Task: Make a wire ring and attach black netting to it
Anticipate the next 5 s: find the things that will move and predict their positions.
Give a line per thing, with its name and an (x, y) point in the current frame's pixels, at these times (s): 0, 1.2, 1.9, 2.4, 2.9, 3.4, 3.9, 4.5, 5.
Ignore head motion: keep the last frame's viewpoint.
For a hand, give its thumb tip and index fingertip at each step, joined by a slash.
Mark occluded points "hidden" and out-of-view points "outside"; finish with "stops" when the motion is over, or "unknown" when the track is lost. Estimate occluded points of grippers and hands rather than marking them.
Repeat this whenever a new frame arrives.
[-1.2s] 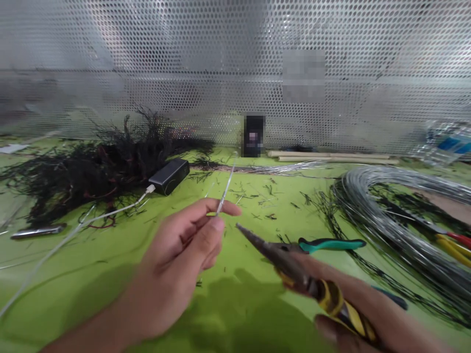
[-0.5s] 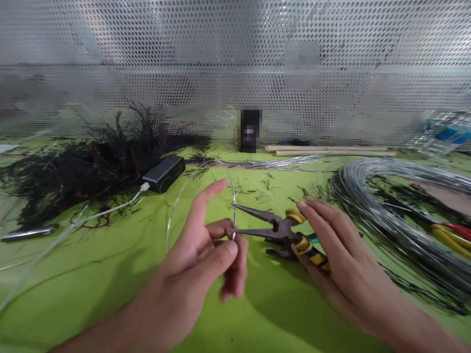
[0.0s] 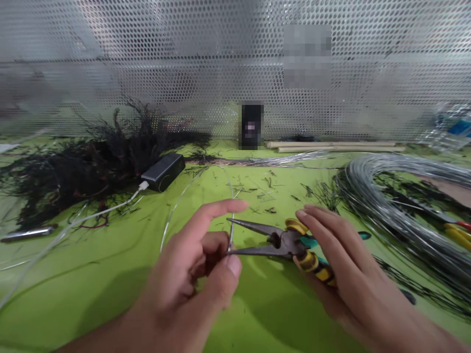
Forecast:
curved silver wire piece: (232, 186) (236, 182) (236, 180) (239, 180) (244, 181) (265, 224) hidden (270, 180) (287, 176)
yellow and black needle-nose pliers: (296, 244) (287, 244) (285, 248) (286, 247) (304, 186) (286, 199) stops
green and black combination pliers: (318, 250) (318, 250) (318, 250) (318, 250) (318, 250) (318, 250) (318, 250) (318, 250) (308, 249)
left hand: (239, 251)/(244, 211) (236, 240)/(238, 222) (235, 239)/(237, 227) (231, 240)/(234, 228) (219, 230)/(230, 197) (224, 243)/(242, 214) (265, 162)/(278, 100) (317, 212)/(310, 209) (299, 262)/(301, 296)
right hand: (307, 256)/(296, 213) (309, 253)/(290, 223) (312, 253)/(285, 230) (306, 255)/(288, 229) (303, 197)/(300, 179) (291, 212)/(279, 179) unknown

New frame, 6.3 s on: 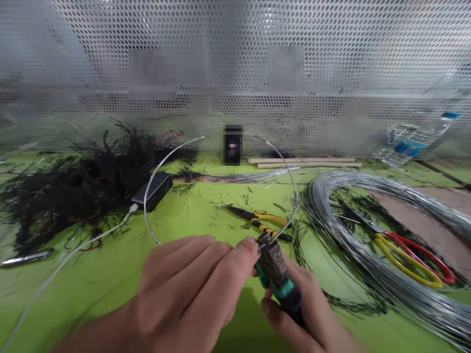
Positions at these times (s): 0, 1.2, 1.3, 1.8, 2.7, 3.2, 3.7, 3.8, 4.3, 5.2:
curved silver wire piece: hidden (271, 233) (272, 232) (247, 209) (304, 271) (306, 259) (328, 249) (328, 250) (317, 288) (320, 315)
green and black combination pliers: (278, 277) (264, 263) (264, 264) (436, 262) (274, 263) (269, 271) (259, 254) (264, 248) (280, 252) (282, 263)
right hand: (277, 302)/(262, 287) (250, 272)/(245, 234) (251, 274)/(245, 235) (437, 280)/(350, 237) (264, 271)/(267, 223) (258, 281)/(266, 238) (255, 271)/(248, 238) (259, 260)/(251, 231) (277, 260)/(264, 225) (275, 261)/(265, 234)

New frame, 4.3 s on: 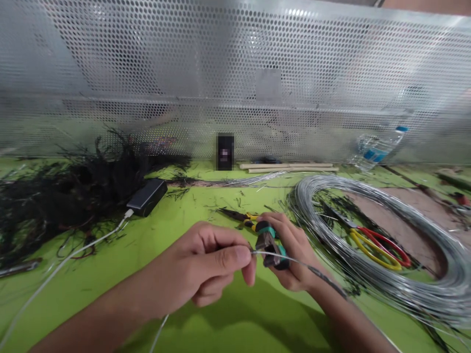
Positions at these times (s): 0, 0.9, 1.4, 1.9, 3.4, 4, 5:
curved silver wire piece: (298, 262) (301, 282) (310, 255) (302, 244) (311, 253) (326, 267) (241, 317)
green and black combination pliers: (271, 245) (273, 254) (269, 256) (268, 265) (262, 250) (255, 249) (243, 262)
left hand: (258, 251)/(248, 286) (269, 271)/(260, 305) (259, 250)/(246, 281) (246, 246)/(243, 271) (258, 249)/(252, 279) (232, 235)/(241, 238) (211, 218)/(220, 217)
right hand: (269, 254)/(257, 223) (267, 254)/(258, 231) (263, 263)/(257, 243) (257, 275)/(250, 261) (255, 254)/(251, 231) (248, 259)/(241, 244) (252, 216)/(242, 232)

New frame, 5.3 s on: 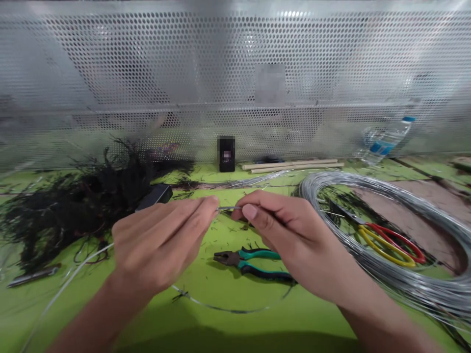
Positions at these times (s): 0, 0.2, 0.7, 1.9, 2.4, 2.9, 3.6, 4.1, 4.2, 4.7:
curved silver wire piece: (237, 311) (240, 301) (239, 305) (204, 240) (201, 257) (197, 201) (206, 112) (207, 222) (207, 218) (221, 282)
right hand: (241, 207)/(238, 231) (252, 207)/(242, 226) (255, 200)/(247, 216) (287, 155)/(290, 175) (283, 153)/(287, 169) (278, 162)/(281, 162) (263, 176)/(257, 181) (265, 162)/(260, 177) (256, 179)/(254, 200) (235, 231)/(235, 243)

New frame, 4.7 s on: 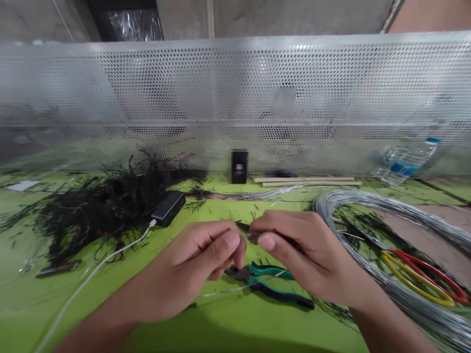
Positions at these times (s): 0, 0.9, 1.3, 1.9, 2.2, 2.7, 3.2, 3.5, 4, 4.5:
curved silver wire piece: (239, 288) (263, 302) (266, 334) (323, 346) outside outside (274, 317) (254, 289) (252, 281) (251, 294)
left hand: (240, 233)/(237, 268) (251, 262)/(243, 293) (239, 271)/(227, 311) (259, 289)/(241, 319) (262, 274)/(250, 308) (251, 281)/(235, 332) (254, 275)/(244, 323) (241, 285)/(234, 316) (246, 282)/(232, 321) (240, 300)/(218, 336)
right hand: (253, 239)/(253, 252) (252, 269)/(267, 293) (250, 294)/(284, 319) (268, 294)/(288, 330) (261, 285)/(278, 317) (257, 283)/(294, 327) (263, 281)/(262, 315) (260, 291)/(253, 319) (259, 291)/(258, 316) (255, 298)/(280, 326)

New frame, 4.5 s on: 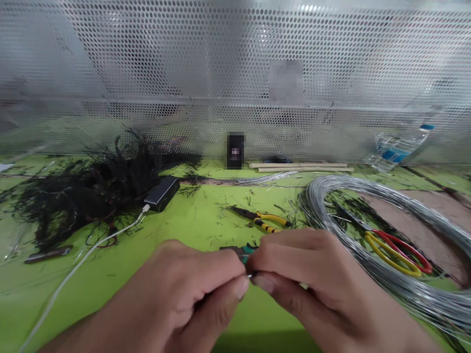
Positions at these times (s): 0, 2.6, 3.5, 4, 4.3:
curved silver wire piece: (249, 277) (243, 224) (260, 217) (266, 230) (254, 215)
green and black combination pliers: (247, 253) (257, 258) (263, 284) (261, 282) (254, 260)
left hand: (237, 282)/(215, 316) (209, 239)/(212, 228) (223, 240)/(235, 232) (224, 249)/(234, 237) (238, 236)/(233, 222)
right hand: (253, 280)/(277, 304) (272, 278)/(269, 258) (265, 327)/(254, 305) (263, 315)/(254, 296) (249, 285)/(252, 276)

